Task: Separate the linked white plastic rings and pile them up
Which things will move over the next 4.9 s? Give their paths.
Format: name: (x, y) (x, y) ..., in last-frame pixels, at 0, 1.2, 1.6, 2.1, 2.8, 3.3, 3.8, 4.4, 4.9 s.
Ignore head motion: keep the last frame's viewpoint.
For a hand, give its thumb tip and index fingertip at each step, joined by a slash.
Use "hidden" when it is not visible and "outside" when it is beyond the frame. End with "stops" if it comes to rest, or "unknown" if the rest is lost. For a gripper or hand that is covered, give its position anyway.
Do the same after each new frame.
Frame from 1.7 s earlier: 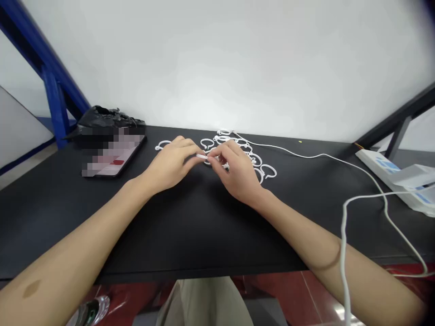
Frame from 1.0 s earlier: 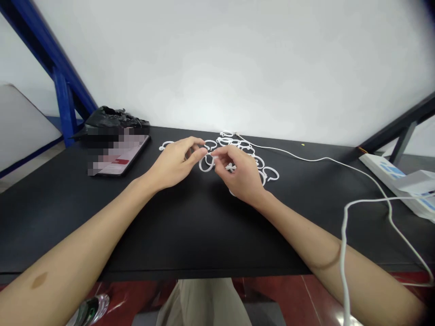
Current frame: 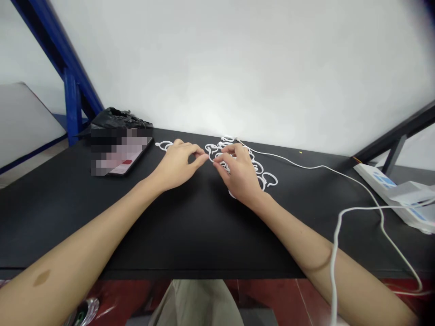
white plastic ring: (209, 158) (201, 161) (209, 161) (208, 160) (209, 160) (189, 158) (171, 156) stops
white plastic ring: hidden hidden hidden hidden hidden (219, 161) (219, 161) (206, 168) (209, 160)
left hand: (209, 156)/(206, 158) (210, 154)/(208, 161) (217, 170)/(211, 164) (215, 168)/(213, 159) (215, 168)/(212, 159) (188, 150)/(183, 136) (203, 167)/(215, 158) (204, 154)/(209, 155) (209, 157)/(212, 150)
right hand: (219, 162)/(216, 163) (210, 170)/(210, 164) (220, 160)/(214, 156) (219, 162)/(213, 157) (220, 160)/(215, 159) (223, 169)/(223, 165) (220, 168)/(219, 166) (219, 161)/(211, 150) (220, 161)/(215, 158)

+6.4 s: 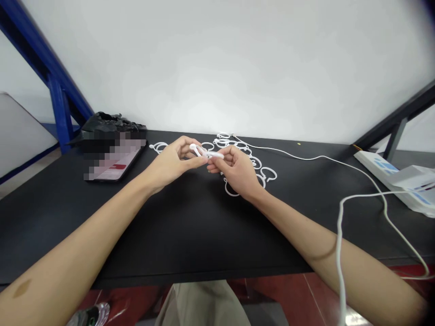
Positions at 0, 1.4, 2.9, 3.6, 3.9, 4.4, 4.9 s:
white plastic ring: (197, 150) (206, 160) (173, 148) (162, 147) (162, 147) hidden hidden
white plastic ring: (207, 147) (207, 147) (207, 147) (207, 147) (207, 147) (207, 147) (209, 156)
left hand: (209, 160)/(202, 148) (210, 165)/(208, 168) (184, 145)/(183, 141) (206, 164)/(209, 165) (203, 159)/(205, 160) (195, 156)/(205, 143) (199, 158)/(206, 152)
right hand: (211, 157)/(217, 158) (214, 155)/(211, 149) (212, 162)/(210, 164) (220, 152)/(215, 153) (217, 152)/(212, 146) (211, 161)/(212, 156) (212, 163)/(212, 153)

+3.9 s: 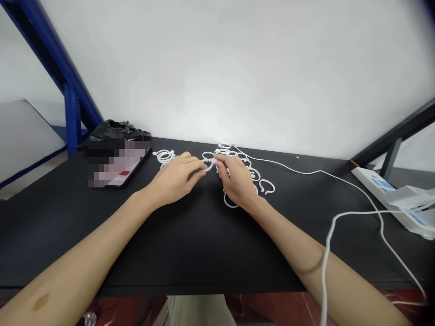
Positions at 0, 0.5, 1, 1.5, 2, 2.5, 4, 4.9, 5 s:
white plastic ring: (208, 156) (208, 156) (209, 166) (213, 166) (212, 167) hidden hidden hidden hidden
white plastic ring: hidden hidden hidden hidden hidden (222, 166) (204, 172) (179, 159) hidden
left hand: (203, 170)/(205, 171) (196, 165)/(207, 153) (200, 167)/(207, 161) (207, 167)/(207, 171) (212, 170)/(212, 173) (180, 157)/(178, 153) (206, 163)/(210, 164) (185, 159)/(182, 143) (197, 164)/(199, 151)
right hand: (218, 163)/(213, 158) (211, 172)/(213, 166) (213, 173)/(213, 163) (217, 168)/(212, 162) (220, 164)/(214, 162) (222, 174)/(221, 172) (213, 169)/(211, 168) (219, 172)/(219, 172) (217, 171)/(216, 171)

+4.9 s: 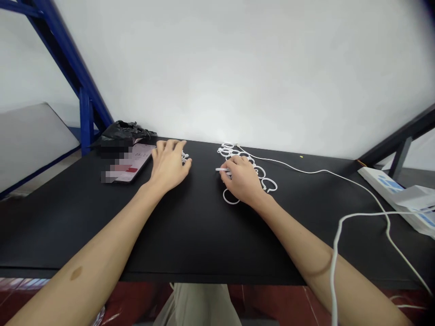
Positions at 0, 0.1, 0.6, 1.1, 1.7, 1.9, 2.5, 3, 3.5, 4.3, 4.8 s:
white plastic ring: (222, 169) (220, 170) (218, 172) (207, 167) (208, 164) (208, 165) (198, 161) (207, 158) (209, 165) (212, 162) (208, 167)
white plastic ring: hidden hidden hidden (217, 168) (215, 176) (216, 176) (215, 169) (215, 176) (215, 176) hidden hidden
left hand: (190, 157)/(187, 142) (201, 162)/(203, 149) (213, 174)/(213, 177) (208, 161)/(204, 168) (207, 154)/(204, 165) (209, 155)/(210, 161) (199, 151)/(202, 155) (210, 152)/(211, 153) (214, 170)/(218, 165) (207, 161)/(207, 158) (206, 159)/(209, 162)
right hand: (222, 170)/(222, 171) (220, 169)/(219, 169) (213, 177)/(212, 169) (223, 170)/(220, 162) (216, 169)/(212, 164) (217, 167)/(216, 165) (218, 170)/(218, 166) (216, 163)/(214, 165) (219, 166)/(218, 166) (214, 170)/(212, 172) (216, 171)/(209, 162)

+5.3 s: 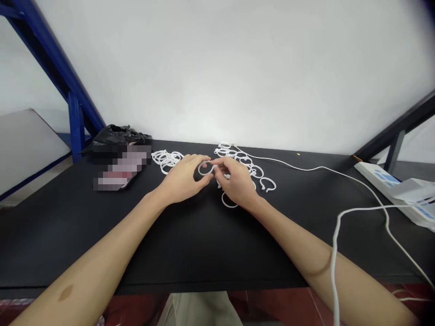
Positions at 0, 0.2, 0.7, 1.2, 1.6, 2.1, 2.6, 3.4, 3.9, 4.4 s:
white plastic ring: hidden hidden hidden hidden (215, 177) (209, 166) (211, 168) (210, 163) (198, 158) hidden
left hand: (210, 174)/(212, 161) (212, 174)/(210, 164) (207, 167)/(203, 159) (198, 172)/(208, 167) (210, 181)/(214, 180) (209, 172)/(205, 175) (212, 171)/(212, 171) (212, 169)/(210, 172) (201, 164)/(199, 168) (202, 171)/(207, 168)
right hand: (216, 168)/(210, 165) (216, 167)/(209, 165) (218, 163)/(213, 158) (215, 176)/(215, 175) (224, 172)/(221, 175) (212, 169)/(209, 166) (221, 161)/(214, 164) (219, 162)/(212, 159) (219, 163)/(217, 156) (214, 172)/(210, 172)

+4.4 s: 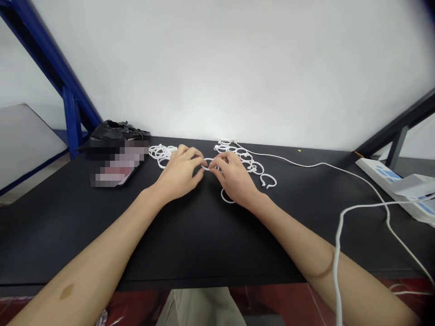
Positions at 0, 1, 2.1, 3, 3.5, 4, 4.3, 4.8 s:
white plastic ring: (229, 195) (229, 195) (229, 195) (229, 195) (229, 195) (229, 195) (229, 195) (215, 197)
white plastic ring: hidden hidden (225, 169) (209, 162) (209, 163) (210, 162) (187, 154) hidden
left hand: (202, 168)/(207, 165) (209, 169)/(210, 170) (174, 154)/(171, 154) (201, 160)/(211, 154) (209, 170)/(208, 174) (212, 169)/(211, 169) (188, 156)/(187, 157) (223, 208)/(216, 198)
right hand: (215, 169)/(210, 168) (218, 163)/(212, 158) (221, 169)/(223, 162) (217, 163)/(211, 166) (213, 167)/(209, 160) (217, 162)/(213, 162) (220, 164)/(224, 169) (221, 165)/(220, 175)

